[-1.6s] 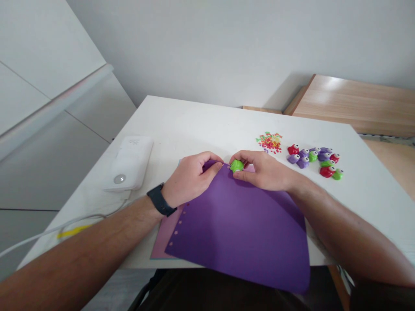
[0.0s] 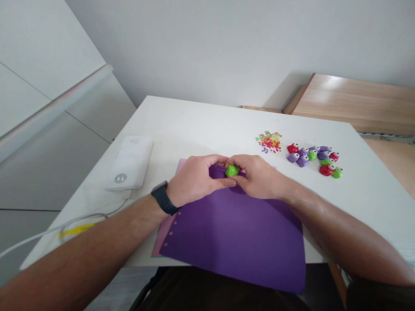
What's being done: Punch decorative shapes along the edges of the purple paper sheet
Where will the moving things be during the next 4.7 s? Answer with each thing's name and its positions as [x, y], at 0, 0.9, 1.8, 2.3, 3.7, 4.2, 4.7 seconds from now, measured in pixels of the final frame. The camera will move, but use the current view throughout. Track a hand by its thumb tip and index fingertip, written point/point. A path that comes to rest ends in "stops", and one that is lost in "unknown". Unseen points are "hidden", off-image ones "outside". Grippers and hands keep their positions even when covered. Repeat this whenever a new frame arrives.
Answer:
purple paper sheet: [237, 225] [237, 225] [239, 219] [238, 217] [238, 217] [238, 217] [237, 221]
left hand: [237, 183]/[234, 163] [237, 180]/[232, 166] [222, 167]/[226, 163] [221, 165]/[225, 161] [221, 166]/[226, 161] [222, 166]/[226, 162] [225, 168]/[228, 161]

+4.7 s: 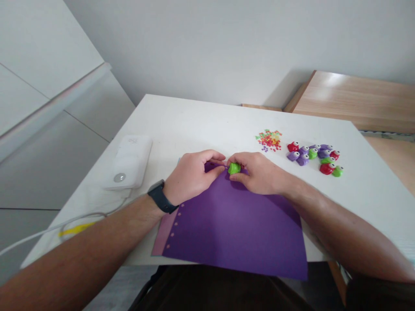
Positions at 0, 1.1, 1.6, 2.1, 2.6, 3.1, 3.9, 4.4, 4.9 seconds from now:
green craft punch: [234, 168] [233, 170] [231, 172] [231, 172] [230, 170] [232, 167] [250, 144] [271, 142] [269, 143]
left hand: [223, 167]/[227, 160] [235, 181]/[227, 156] [238, 185]/[233, 166] [236, 183]/[228, 168] [235, 183]/[230, 163] [219, 167]/[223, 161] [218, 168]/[223, 167] [220, 170]/[223, 168] [220, 171]/[224, 169]
right hand: [232, 176]/[228, 170] [236, 176]/[230, 174] [234, 179]/[230, 175] [232, 178]/[231, 175] [232, 177]/[229, 174] [232, 175]/[227, 168] [248, 152]/[245, 143] [273, 142]/[267, 140] [268, 143]/[266, 142]

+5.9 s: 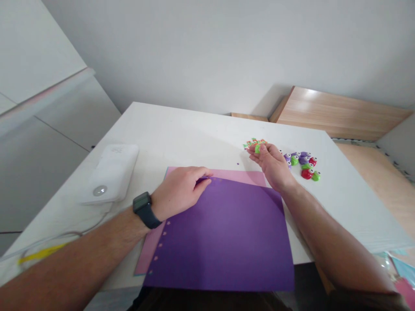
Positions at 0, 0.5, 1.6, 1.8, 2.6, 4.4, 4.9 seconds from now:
green craft punch: [257, 149] [260, 151] [267, 148] [263, 152] hidden hidden hidden
right hand: [260, 146]/[257, 149] [262, 147]/[259, 149] [264, 146]/[263, 147] [259, 154]/[262, 150] [260, 164]/[266, 152] [274, 129]/[263, 129] [270, 127]/[258, 130]

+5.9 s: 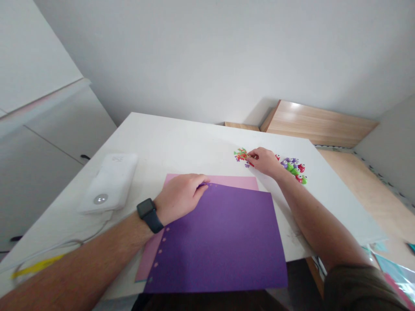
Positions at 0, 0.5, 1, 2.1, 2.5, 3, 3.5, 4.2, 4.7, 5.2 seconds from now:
pile of colorful paper confetti: [243, 156] [244, 157] [243, 158] [247, 161] stops
right hand: [247, 158]/[247, 158] [247, 156]/[247, 156] [245, 156]/[245, 157] [246, 160]/[243, 164] [252, 159]/[250, 156] [260, 161]/[258, 157] [258, 164]/[256, 158] [268, 171]/[266, 164] [283, 160]/[285, 152] unknown

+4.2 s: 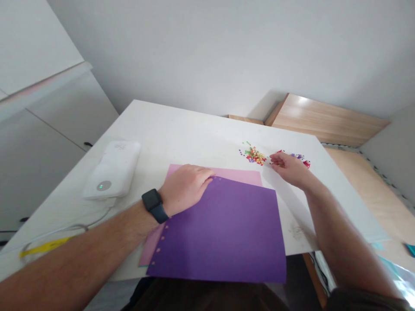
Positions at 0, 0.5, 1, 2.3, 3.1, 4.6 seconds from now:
bunch of colorful craft punches: [299, 159] [292, 163] hidden hidden [251, 131] [240, 127]
right hand: [272, 166]/[270, 159] [288, 156]/[292, 148] unknown

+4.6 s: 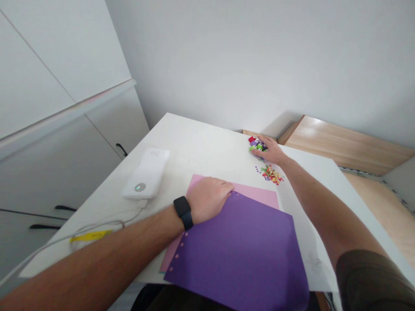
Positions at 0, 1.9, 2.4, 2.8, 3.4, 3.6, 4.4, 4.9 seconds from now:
bunch of colorful craft punches: [258, 144] [220, 143] [205, 144] [210, 147] stops
pile of colorful paper confetti: [270, 174] [270, 174] [270, 174] [269, 171] [265, 167] [264, 168] [270, 173] [276, 174]
right hand: [254, 152]/[256, 136] [215, 153]/[218, 133] [198, 159]/[203, 132] [223, 141]/[226, 129] [261, 171]/[261, 161] [256, 169]/[255, 159] [267, 168]/[263, 168] [277, 180]/[272, 171]

